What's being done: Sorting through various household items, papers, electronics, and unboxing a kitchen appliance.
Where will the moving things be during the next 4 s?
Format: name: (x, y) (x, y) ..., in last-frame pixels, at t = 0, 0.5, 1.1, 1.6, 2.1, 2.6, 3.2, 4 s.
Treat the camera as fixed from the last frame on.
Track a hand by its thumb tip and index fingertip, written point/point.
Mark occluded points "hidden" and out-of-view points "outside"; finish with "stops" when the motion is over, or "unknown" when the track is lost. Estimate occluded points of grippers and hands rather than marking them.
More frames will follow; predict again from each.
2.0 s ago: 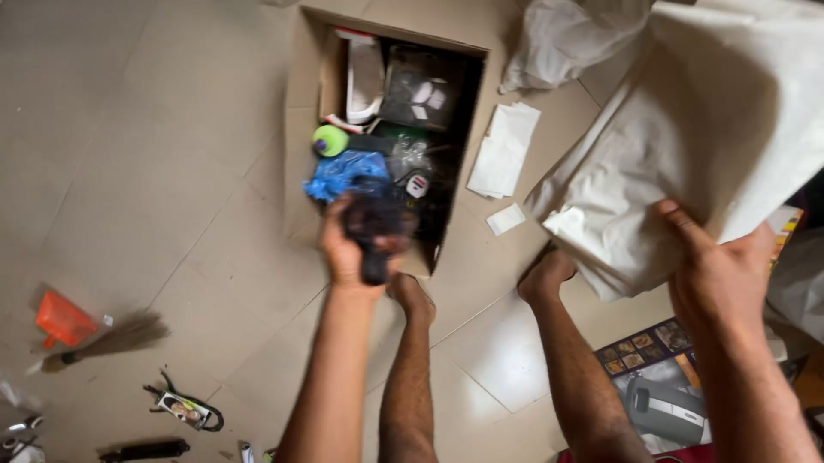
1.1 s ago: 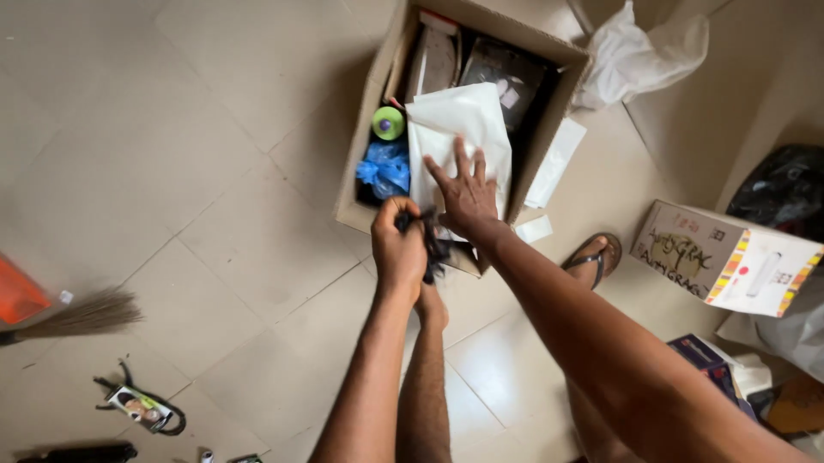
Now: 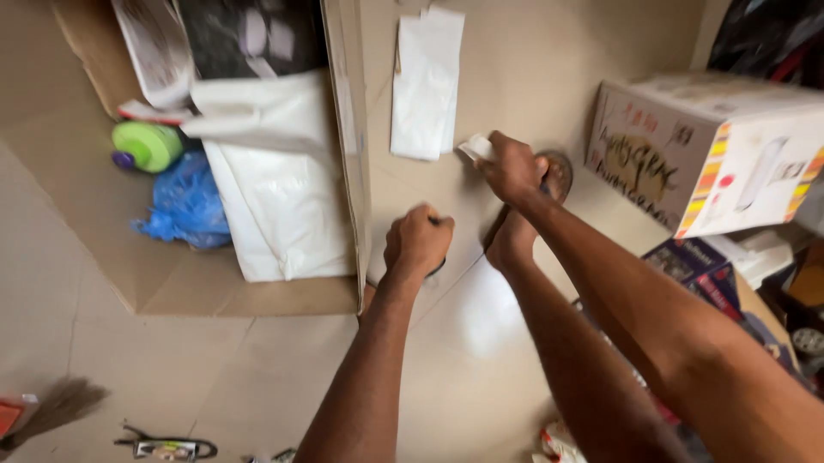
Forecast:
black cable bundle with adapter: (435, 261) (460, 269) (476, 85) (383, 276) (248, 374) (200, 326) outside (69, 252)
small white paper slip: (476, 148) (377, 72) outside outside (375, 67) (289, 144) (289, 144) hidden
long folded white paper: (426, 85) (404, 74) outside (541, 104) (280, 236) (229, 232) stops
small crumpled white plastic bag: outside outside outside (476, 24) (93, 208) (90, 168) stops
left hand: (448, 222)/(439, 223) (480, 255)/(462, 252) (474, 81)/(477, 15) (391, 251)/(389, 228) (222, 313)/(249, 302) (178, 276)/(207, 242) (72, 275)/(134, 239) (192, 253)/(213, 209)
right hand: (475, 162)/(477, 146) (389, 78)/(441, 42) outside (530, 88)/(533, 59) (323, 182)/(331, 146) (304, 187)/(350, 97) (84, 5)/outside (347, 283)/(335, 243)

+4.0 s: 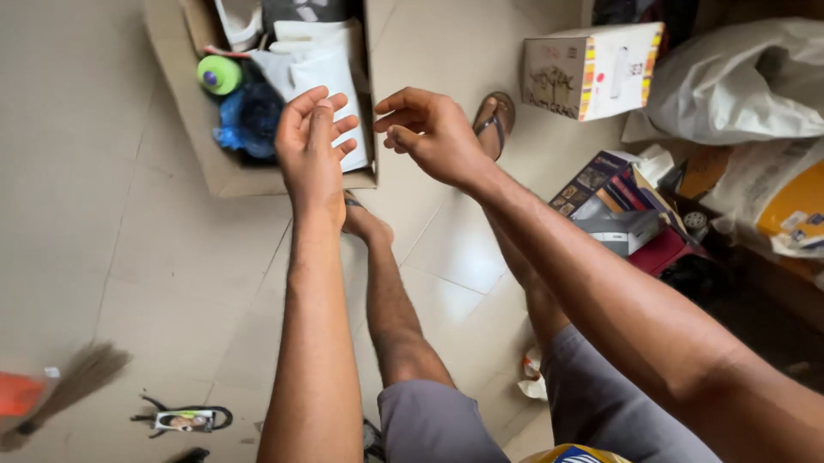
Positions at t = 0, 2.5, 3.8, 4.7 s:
long brown item in clear plastic wrap: hidden hidden (50, 50) (268, 141)
small white carton with colourful striped edges: (592, 72) (592, 72) (592, 72) (564, 226)
left hand: (323, 106)/(326, 91) (239, 213)/(232, 178) (206, 161)/(176, 97) (524, 284)/(530, 270)

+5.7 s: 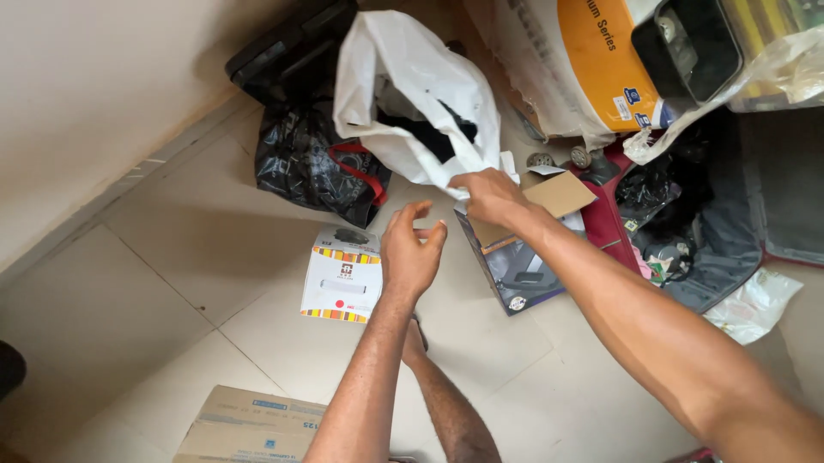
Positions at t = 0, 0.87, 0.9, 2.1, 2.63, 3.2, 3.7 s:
large white shopping bag: (415, 103) (432, 122) (434, 119) (495, 186) (492, 189) (427, 216) (107, 316)
left hand: (441, 223)/(425, 199) (400, 188)/(367, 172) (399, 182)/(367, 170) (425, 209)/(418, 201) (432, 215)/(429, 188) (407, 268)/(391, 221) outside
right hand: (475, 204)/(456, 186) (499, 110)/(498, 98) (509, 106)/(508, 92) (600, 195)/(615, 144) (591, 192)/(601, 145) (417, 355)/(421, 239) outside

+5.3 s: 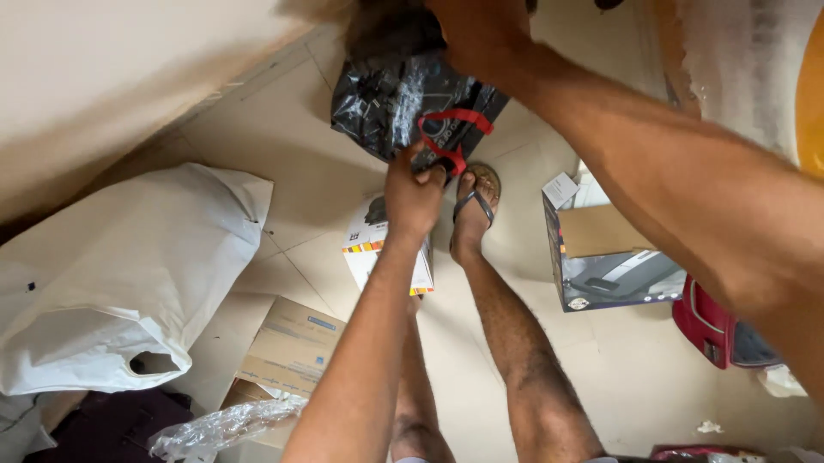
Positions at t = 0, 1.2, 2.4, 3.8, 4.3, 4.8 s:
black sandwich maker with cord: (399, 28) (505, 313) (539, 212) (530, 217) stops
purple and grey printed appliance box: (608, 251) (608, 251) (631, 258) (689, 286) (709, 301) (673, 284)
white foam packing insert: hidden hidden hidden outside (802, 344) outside
white foam packing insert: (622, 185) (622, 185) (622, 185) (622, 185) (642, 266) (674, 263)
left hand: (436, 170)/(418, 142) (582, 384)/(560, 372) (613, 259)/(591, 234) (719, 341)/(739, 302) (743, 369)/(777, 343) (792, 358)/(812, 335)
right hand: (448, 37)/(435, 6) (583, 435)/(609, 380) (683, 234)/(683, 221) (807, 347)/(797, 381) (783, 346)/outside outside

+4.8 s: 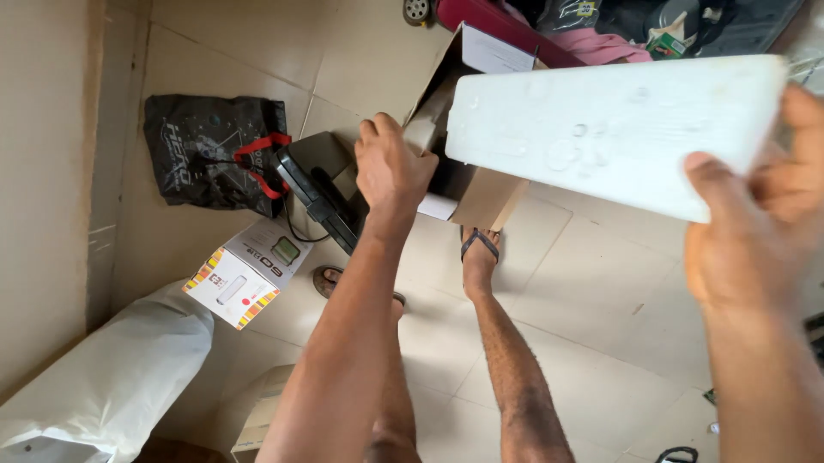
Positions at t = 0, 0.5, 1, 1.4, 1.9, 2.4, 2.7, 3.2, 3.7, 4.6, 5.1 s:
black sandwich maker with cord: (319, 186) (319, 186) (319, 186) (319, 186) (319, 186) (319, 186) (319, 186) (335, 210) (376, 237) (366, 297) (355, 318)
white foam packing insert: (615, 131) (683, 154) (524, 267) outside outside outside (289, 456) (328, 421) (344, 423) (296, 460) (309, 456)
white foam packing insert: (422, 129) (353, 203) (295, 360) (391, 377) (383, 342) (357, 323) stops
left hand: (424, 155)/(394, 130) (293, 310)/(288, 277) outside/(309, 433) (383, 456)/(382, 451) (365, 411)/(370, 405) (335, 431)/(361, 397) (348, 411)/(346, 389) (372, 391)/(379, 377) (394, 395)/(390, 386) (355, 404)/(349, 382) (357, 398)/(362, 375)
right hand: (691, 161)/(735, 107) outside (687, 288)/(685, 209) (413, 431)/(417, 400) (361, 446)/(367, 434) outside/(353, 459) (324, 394)/(322, 382) (267, 250)/(263, 226) (315, 281)/(321, 255) (329, 427)/(306, 369) outside/(306, 420)

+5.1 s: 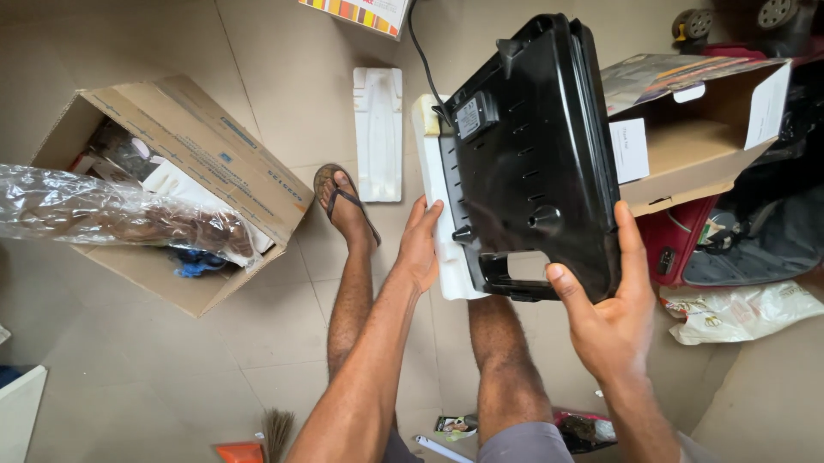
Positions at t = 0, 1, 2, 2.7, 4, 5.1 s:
black sandwich maker with cord: (530, 161) (483, 225) (492, 142) (488, 133) hidden (495, 99)
white foam packing insert: (440, 199) (489, 265) (487, 140) (469, 104) stops
white foam packing insert: (379, 135) (379, 135) (379, 135) (387, 155) (514, 120) (534, 144)
left hand: (439, 204)/(446, 193) (428, 175)/(435, 179) (451, 114)/(451, 122) (379, 162)/(356, 151) (513, 119)/(489, 101) (527, 140)/(521, 133)
right hand: (552, 268)/(623, 205) (487, 356)/(563, 282) (487, 212)/(524, 174) (477, 211)/(525, 165) (508, 153)/(562, 120) (512, 172)/(563, 116)

